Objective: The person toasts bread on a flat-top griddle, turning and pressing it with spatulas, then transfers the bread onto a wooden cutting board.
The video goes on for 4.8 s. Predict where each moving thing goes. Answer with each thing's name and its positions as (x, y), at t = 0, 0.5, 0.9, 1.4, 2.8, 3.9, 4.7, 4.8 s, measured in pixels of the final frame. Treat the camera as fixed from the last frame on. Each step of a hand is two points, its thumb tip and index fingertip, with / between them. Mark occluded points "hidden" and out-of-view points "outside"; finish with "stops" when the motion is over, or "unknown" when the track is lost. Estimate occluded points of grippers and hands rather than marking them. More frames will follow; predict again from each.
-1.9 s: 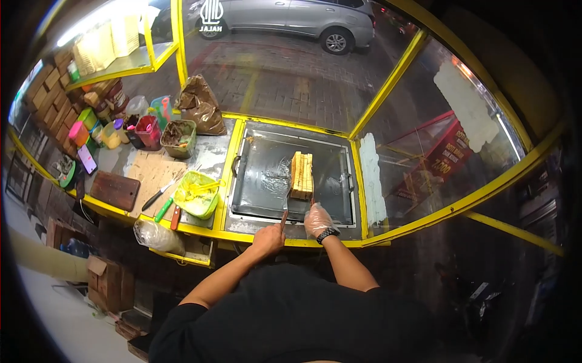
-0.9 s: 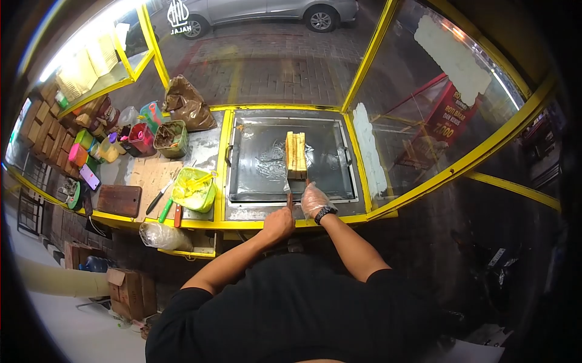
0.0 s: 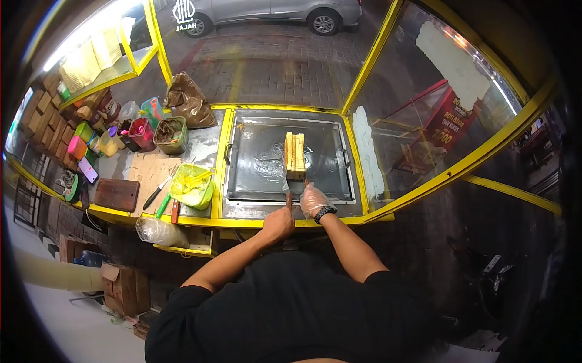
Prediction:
toasted bread loaf: (295, 156) (295, 156) (295, 156) (288, 156) (294, 154) (289, 153) (285, 146) (285, 146)
square-bladed spatula with wooden handle: (287, 192) (287, 193) (287, 192) (292, 191) (274, 183) (278, 181) (249, 170) (247, 167)
rounded scraper spatula with wooden handle: (306, 178) (306, 178) (307, 178) hidden (317, 164) (301, 175) (280, 169) (291, 170)
left hand: (290, 218)/(285, 216) (289, 219)/(285, 217) (289, 219)/(284, 218) (287, 218)/(287, 199) (270, 200)/(267, 202) (282, 205)/(276, 205) (253, 190)/(247, 194) (253, 189)/(247, 193)
right hand: (305, 195)/(314, 185) (304, 195)/(311, 188) (305, 193)/(309, 190) (305, 147)/(307, 147) (324, 164)/(331, 167) (296, 186)/(302, 189) (286, 187)/(289, 186) (297, 187)/(300, 187)

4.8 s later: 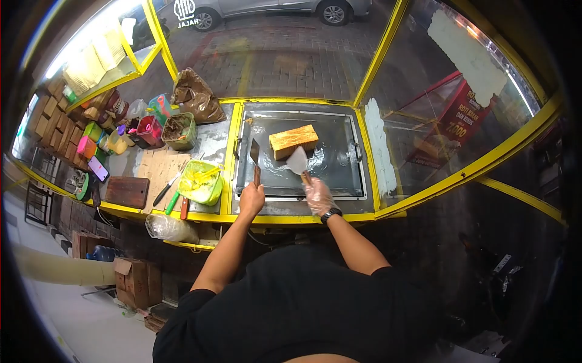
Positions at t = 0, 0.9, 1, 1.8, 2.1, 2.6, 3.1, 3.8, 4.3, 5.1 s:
square-bladed spatula with wooden handle: (256, 162) (275, 160) (271, 158) (247, 191) (245, 195) (243, 198) (259, 189) (282, 186) (283, 191) (305, 169)
rounded scraper spatula with wooden handle: (300, 166) (322, 156) (325, 155) (296, 174) (276, 186) (267, 166) (330, 159) (319, 124) (285, 113) (314, 123)
left hand: (262, 185)/(255, 189) (278, 179)/(271, 180) (275, 181)/(270, 182) (254, 211)/(256, 217) (251, 215)/(254, 221) (249, 218)/(252, 225) (263, 213)/(265, 218) (284, 212)/(282, 216) (287, 209)/(286, 214) (299, 193)/(299, 192)
right hand: (306, 183)/(309, 183) (321, 171)/(324, 171) (325, 169)/(329, 172) (302, 177)/(310, 178) (282, 189)/(294, 189) (273, 178)/(277, 179) (334, 171)/(342, 172) (329, 121)/(331, 117) (291, 104)/(294, 98) (326, 135)/(334, 133)

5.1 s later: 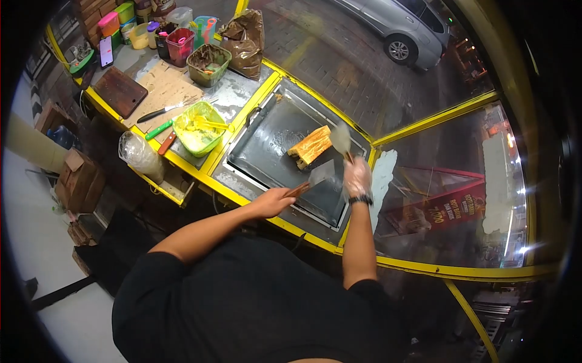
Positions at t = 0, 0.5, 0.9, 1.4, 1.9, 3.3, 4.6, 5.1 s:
toasted bread loaf: (310, 147) (310, 147) (316, 154) (315, 154) (310, 152) (309, 146) (304, 138) (323, 159)
square-bladed spatula with wooden handle: (311, 181) (283, 162) (292, 180) (291, 182) (290, 181) (283, 140) (272, 156) (288, 158)
rounded scraper spatula with wooden handle: (343, 144) (323, 168) (321, 174) (319, 174) (316, 172) (323, 166) (323, 133) (328, 170)
left hand: (294, 200)/(292, 197) (275, 186)/(269, 184) (284, 207)/(277, 202) (284, 208)/(277, 203) (284, 205)/(278, 201) (266, 150)/(262, 145) (265, 177)/(257, 177) (273, 181)/(266, 178)
right hand: (347, 162)/(353, 164) (315, 181)/(320, 184) (311, 189)/(317, 189) (305, 190)/(312, 190) (305, 189)/(316, 182) (327, 178)/(326, 189) (335, 141)/(336, 135) (326, 181)/(328, 186)

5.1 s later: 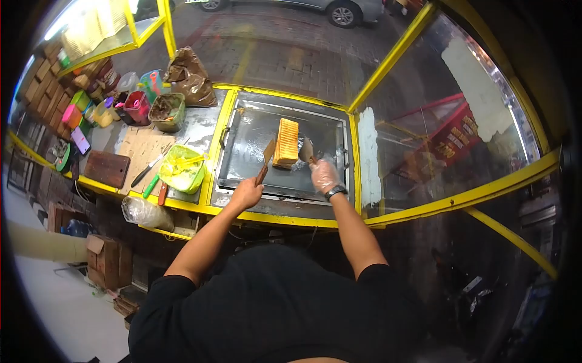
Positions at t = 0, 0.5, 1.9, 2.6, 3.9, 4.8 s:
toasted bread loaf: (286, 143) (286, 143) (283, 141) (283, 139) (290, 131) (305, 135)
square-bladed spatula with wooden handle: (266, 160) (266, 178) (278, 164) (259, 161) (269, 128) (280, 143)
rounded scraper spatula with wooden handle: (309, 154) (331, 168) (298, 157) (312, 172) (315, 157) (314, 153)
left hand: (262, 186)/(256, 186) (262, 208)/(257, 208) (285, 193)/(278, 188) (255, 188)/(252, 182) (253, 145)/(250, 148) (266, 156)/(265, 153)
right hand: (311, 165)/(316, 168) (346, 170)/(349, 173) (295, 173)/(301, 168) (321, 183)/(321, 188) (328, 159)/(332, 167) (314, 162)/(318, 163)

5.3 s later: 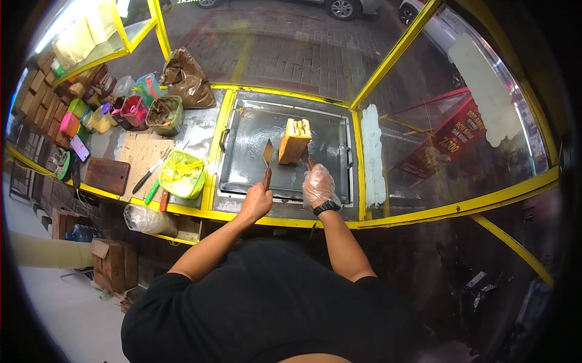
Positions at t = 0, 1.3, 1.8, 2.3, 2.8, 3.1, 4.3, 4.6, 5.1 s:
toasted bread loaf: (295, 141) (292, 123) (284, 134) (285, 134) (284, 134) (284, 134) (288, 155) (287, 157) (291, 146)
square-bladed spatula with wooden handle: (268, 163) (281, 158) (274, 173) (270, 168) (273, 169) (273, 169) (264, 169) (270, 152) (275, 157)
rounded scraper spatula with wooden handle: (307, 159) (305, 146) (299, 157) (298, 156) (294, 158) (294, 159) (319, 155) (303, 171) (304, 160)
left hand: (269, 191)/(264, 192) (285, 185)/(280, 182) (278, 200)/(272, 197) (273, 193)/(267, 191) (277, 197)/(272, 195) (276, 197)/(271, 195) (262, 191)/(258, 193) (254, 168)/(251, 168) (277, 171)/(272, 172)
right hand: (308, 172)/(313, 173) (306, 162)/(311, 162) (300, 174)/(305, 173) (299, 171)/(304, 169) (295, 173)/(299, 171) (295, 174)/(298, 172) (329, 170)/(334, 171) (317, 176)/(319, 182) (305, 172)/(307, 172)

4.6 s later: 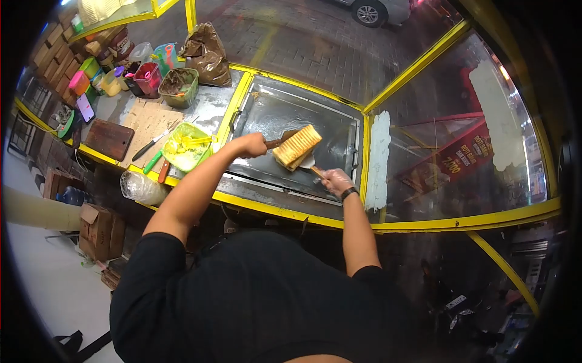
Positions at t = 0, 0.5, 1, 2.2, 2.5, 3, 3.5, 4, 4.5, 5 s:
toasted bread loaf: (297, 147) (302, 137) (308, 143) (292, 129) (310, 137) (300, 129) (296, 129) (297, 128) (283, 113) (286, 122)
square-bladed spatula with wooden handle: (280, 140) (285, 145) (285, 163) (280, 159) (293, 163) (282, 158) (274, 157) (286, 153) (276, 138) (277, 149)
rounded scraper spatula with wooden handle: (310, 164) (312, 154) (313, 164) (303, 154) (313, 160) (304, 150) (306, 149) (309, 149) (298, 130) (301, 141)
left hand: (262, 153)/(259, 153) (285, 159)/(279, 159) (284, 189)/(279, 180) (283, 185)/(276, 181) (293, 191)/(287, 187) (281, 184)/(276, 180) (275, 180)/(270, 177) (290, 181)/(282, 176) (280, 163)/(274, 158) (281, 178)/(275, 172)
right hand: (323, 171)/(323, 177) (311, 165)/(314, 165) (310, 180)/(316, 179) (304, 168)/(308, 168) (309, 171)/(313, 172) (302, 162)/(305, 162) (302, 161)/(306, 162) (306, 161)/(310, 163) (297, 141)/(301, 141) (301, 151)/(306, 153)

